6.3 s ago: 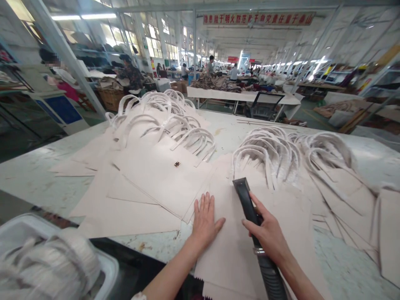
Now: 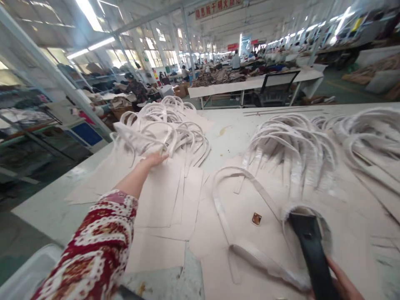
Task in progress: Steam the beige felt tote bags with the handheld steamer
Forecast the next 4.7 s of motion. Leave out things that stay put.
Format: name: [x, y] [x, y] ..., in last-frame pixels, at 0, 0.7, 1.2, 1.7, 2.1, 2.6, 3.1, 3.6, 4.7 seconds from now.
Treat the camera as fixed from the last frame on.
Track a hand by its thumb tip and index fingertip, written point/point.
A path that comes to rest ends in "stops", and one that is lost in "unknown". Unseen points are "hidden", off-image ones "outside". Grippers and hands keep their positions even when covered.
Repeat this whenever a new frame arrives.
beige felt tote bag: [153, 187] [140, 206] stops
beige felt tote bag: [262, 246] outside outside outside outside outside outside outside outside
beige felt tote bag: hidden hidden [275, 244] [275, 244] [275, 244] [275, 244] [275, 244] [275, 244] outside
left hand: [166, 150]/[158, 151] [233, 219]/[237, 223] [236, 224]/[238, 230] [231, 218]/[234, 224] [231, 218]/[232, 215] [245, 228]/[235, 214] [247, 232]/[237, 217] [237, 222]/[237, 220] [261, 224]/[254, 217]

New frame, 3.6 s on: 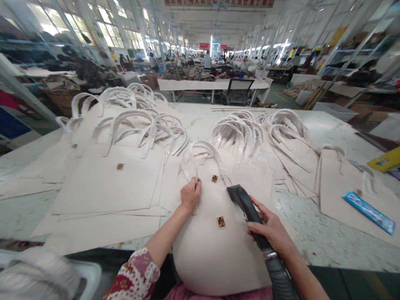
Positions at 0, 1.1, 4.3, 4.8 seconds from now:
black handheld steamer with hose: [248, 212] [342, 296] hidden hidden
beige felt tote bag: [219, 243] [238, 295] hidden hidden
beige felt tote bag: [219, 183] [226, 230] hidden hidden
left hand: [199, 182]/[199, 183] [215, 183]/[211, 180] unknown
right hand: [248, 225]/[249, 199] outside/[345, 272] unknown

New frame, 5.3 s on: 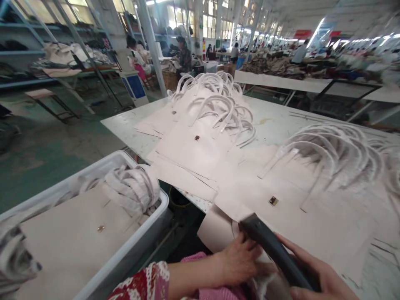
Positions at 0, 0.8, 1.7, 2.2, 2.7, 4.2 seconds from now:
black handheld steamer with hose: [272, 248] [273, 227] [319, 256] [291, 245] [263, 234] [272, 220]
beige felt tote bag: [234, 246] [250, 264] [250, 244] [256, 252] [247, 252] [243, 241]
left hand: [264, 273]/[277, 269] [272, 272]/[280, 261] [262, 269]/[281, 240] [258, 268]/[277, 240] [248, 271]/[275, 252] [239, 191]/[242, 196]
right hand: [293, 286]/[271, 238] [274, 240]/[255, 208] [321, 273]/[314, 234] unknown

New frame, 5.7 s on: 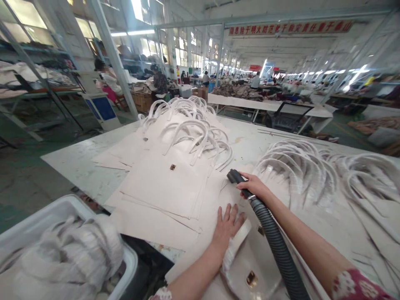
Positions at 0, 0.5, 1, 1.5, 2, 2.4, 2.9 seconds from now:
black handheld steamer with hose: [244, 187] [359, 274] [333, 268] [352, 243] [354, 256] [392, 286] outside
beige felt tote bag: [244, 271] [255, 277] [255, 277] [255, 277] [257, 258] [262, 253] outside
left hand: [240, 226]/[245, 215] [247, 221]/[252, 206] [254, 219]/[257, 208] [253, 217]/[257, 209] [250, 198]/[249, 199] [258, 184]/[258, 181] [255, 287]/[273, 272]
right hand: [239, 187]/[237, 172] [368, 291]/[355, 252] [337, 276]/[329, 243] [355, 251]/[354, 236] [355, 259]/[354, 244] [393, 293]/[395, 272] outside

